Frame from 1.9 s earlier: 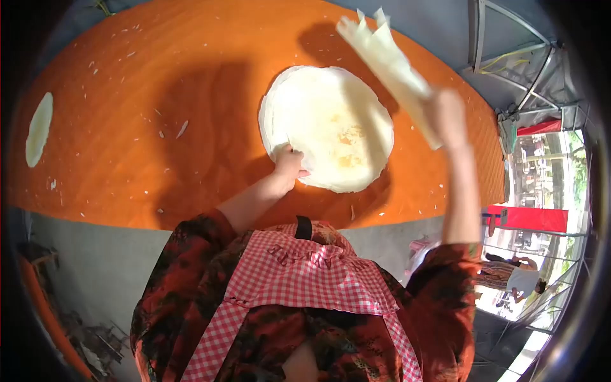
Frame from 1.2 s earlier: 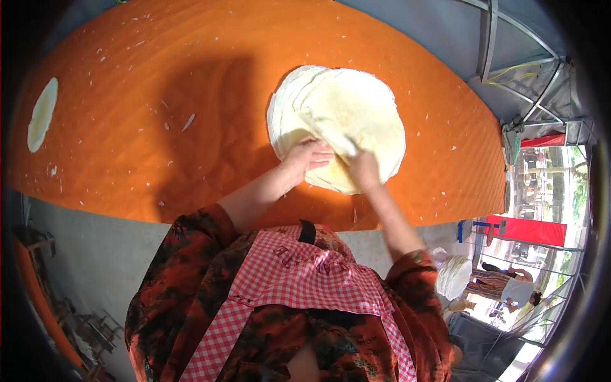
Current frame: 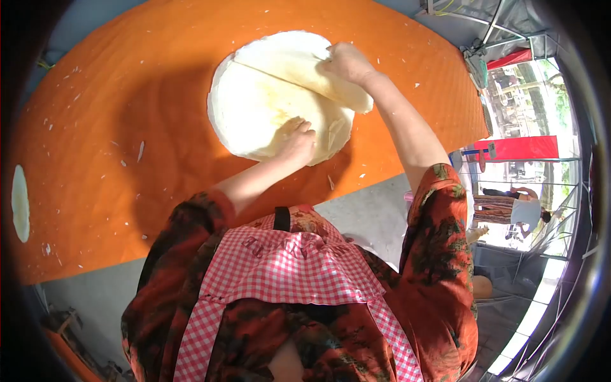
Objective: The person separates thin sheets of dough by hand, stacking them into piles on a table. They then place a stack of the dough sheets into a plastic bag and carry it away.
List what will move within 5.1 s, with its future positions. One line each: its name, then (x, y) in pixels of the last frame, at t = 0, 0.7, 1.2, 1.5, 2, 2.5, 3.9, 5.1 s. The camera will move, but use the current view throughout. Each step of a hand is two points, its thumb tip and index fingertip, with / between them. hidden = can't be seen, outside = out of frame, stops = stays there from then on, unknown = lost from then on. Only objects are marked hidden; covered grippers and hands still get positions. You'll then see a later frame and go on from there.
stack of thin white dough sheets: (301, 65) (286, 95) (283, 96) (283, 98) (283, 99) (285, 93) (284, 97) (301, 29)
left hand: (311, 143)/(311, 132) (282, 172)/(285, 172) (237, 139)/(229, 125) (242, 135)/(232, 126) (252, 140)/(248, 128) (255, 141)/(246, 128) (243, 127)/(244, 120) (242, 130)/(242, 129)
right hand: (322, 66)/(328, 59) (287, 144)/(282, 132) (287, 140)/(283, 129) (286, 143)/(281, 130) (281, 152)/(282, 130) (292, 121)/(295, 109) (280, 149)/(283, 125) (336, 66)/(330, 58)

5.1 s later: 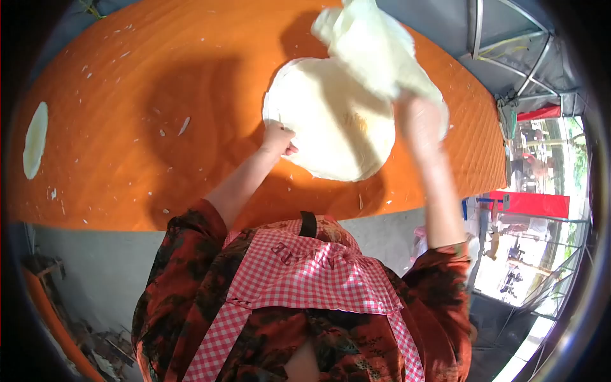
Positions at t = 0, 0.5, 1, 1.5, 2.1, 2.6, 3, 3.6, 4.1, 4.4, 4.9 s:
stack of thin white dough sheets: (380, 57) (335, 109) (358, 76) (333, 111) (335, 113) (363, 48) (334, 113) (331, 117) (337, 115) (376, 69) (348, 119)
left hand: (292, 132)/(292, 132) (297, 132)/(297, 131) (274, 126)/(270, 118) (277, 128)/(271, 121) (291, 134)/(301, 132) (312, 147)/(306, 134) (279, 147)/(275, 148) (289, 144)/(292, 139) (294, 137)/(300, 138) (281, 115)/(298, 129) (312, 150)/(305, 130)
right hand: (402, 98)/(398, 90) (323, 151)/(326, 134) (390, 90)/(388, 86) (323, 150)/(323, 138) (320, 161)/(330, 135) (409, 93)/(404, 87) (327, 154)/(324, 141) (318, 165)/(319, 149) (314, 162)/(323, 140) (418, 82)/(417, 77) (335, 178)/(337, 158)

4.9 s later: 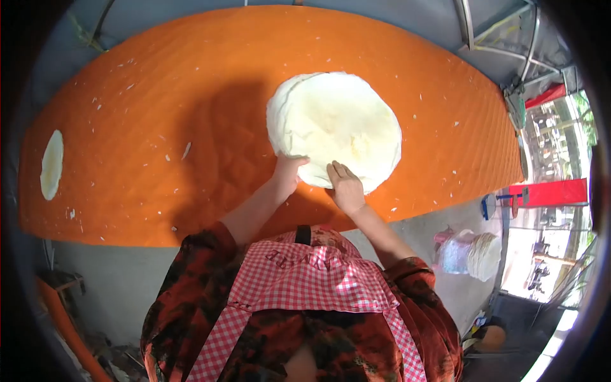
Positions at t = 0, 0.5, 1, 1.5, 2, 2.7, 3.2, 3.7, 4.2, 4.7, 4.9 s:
stack of thin white dough sheets: (337, 129) (339, 134) (340, 134) (335, 134) (335, 134) (374, 90) (445, 137) (446, 162) (440, 155) (449, 156) (440, 155)
left hand: (305, 163)/(297, 145) (304, 160)/(295, 147) (295, 157)/(293, 154) (297, 157)/(291, 148) (297, 159)/(293, 149) (296, 135)/(295, 131) (405, 133)/(401, 132) (424, 152)/(416, 146) (423, 162)/(417, 157) (429, 166)/(419, 158) (429, 166)/(419, 157)
right hand: (330, 188)/(330, 168) (409, 146)/(404, 143) (409, 161)/(386, 155) (378, 148)/(386, 151) (388, 157)/(409, 148) (414, 75)/(402, 63) (482, 134)/(473, 132) (471, 163)/(469, 156) (462, 162)/(458, 160) (472, 169)/(466, 168) (463, 172)/(463, 171)

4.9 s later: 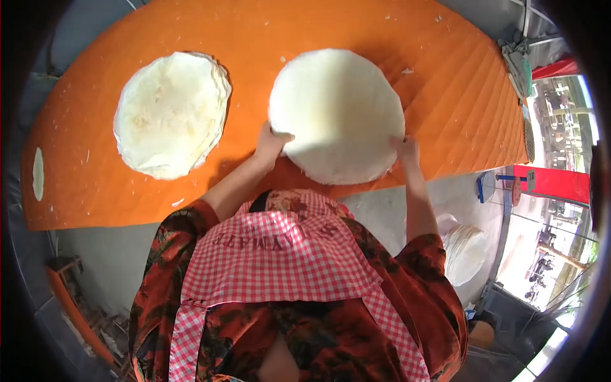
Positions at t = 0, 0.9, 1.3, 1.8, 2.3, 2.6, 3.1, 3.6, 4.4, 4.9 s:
stack of thin white dough sheets: (336, 117) (331, 117) (330, 119) (332, 119) (334, 119) (335, 119) (333, 119) (319, 108) (315, 97) (316, 96)
left hand: (293, 135)/(283, 123) (287, 126)/(282, 125) (288, 127)/(282, 127) (289, 131)/(283, 125) (288, 130)/(282, 125) (289, 131)/(283, 125) (286, 133)/(281, 125) (275, 104)/(289, 106) (281, 93)/(295, 98) (292, 110)/(296, 100)
right hand: (395, 141)/(399, 139) (331, 67)/(336, 51) (363, 171)/(362, 169) (366, 169)/(366, 175) (372, 158)/(380, 162) (372, 152)/(378, 153) (375, 156)/(383, 158) (282, 126)/(306, 106) (296, 113)/(312, 103) (285, 117)/(308, 102)

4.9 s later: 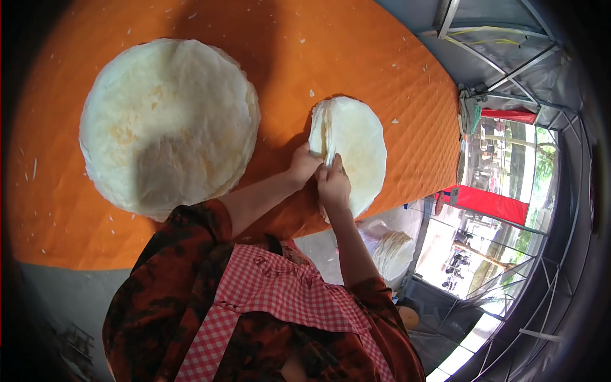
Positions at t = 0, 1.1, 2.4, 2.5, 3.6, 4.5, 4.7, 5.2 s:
stack of thin white dough sheets: (350, 155) (344, 156) (335, 158) (335, 159) (339, 161) (341, 168) stops
left hand: (322, 159)/(324, 147) (301, 144)/(308, 143) (315, 164)/(304, 149) (314, 165)/(304, 151) (316, 164)/(306, 152) (267, 203)/(264, 191) (89, 183)/(82, 180) (100, 151)/(100, 143)
right hand: (321, 168)/(339, 156) (308, 166)/(318, 149) (391, 157)/(389, 157) (383, 179)/(383, 180) (380, 139)/(384, 131) (338, 146)/(342, 131) (273, 185)/(276, 183) (214, 180)/(218, 177)

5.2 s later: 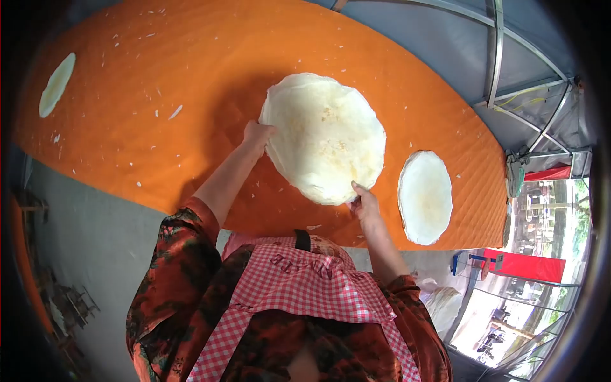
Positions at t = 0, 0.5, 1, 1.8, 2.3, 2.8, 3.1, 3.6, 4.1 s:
thick stack of browned dough sheets: (324, 138) (317, 152) stops
thin round dough sheet: hidden hidden (321, 150) (358, 110) (430, 75) (323, 135) (318, 146) (316, 146) (368, 99)
left hand: (276, 128)/(268, 125) (268, 171)/(258, 166) (270, 163)/(269, 156) (273, 164)/(274, 154) (271, 164)/(269, 157) (268, 158)/(261, 158) (275, 153)/(273, 157) (276, 154)/(282, 151) (267, 155)/(262, 140)
right hand: (354, 181)/(353, 182) (367, 135)/(374, 121) (287, 201)/(298, 175) (387, 116)/(382, 115) (475, 72)/(471, 71) (304, 167)/(304, 155) (299, 175)/(297, 163) (284, 187)/(294, 167) (363, 147)/(357, 132)

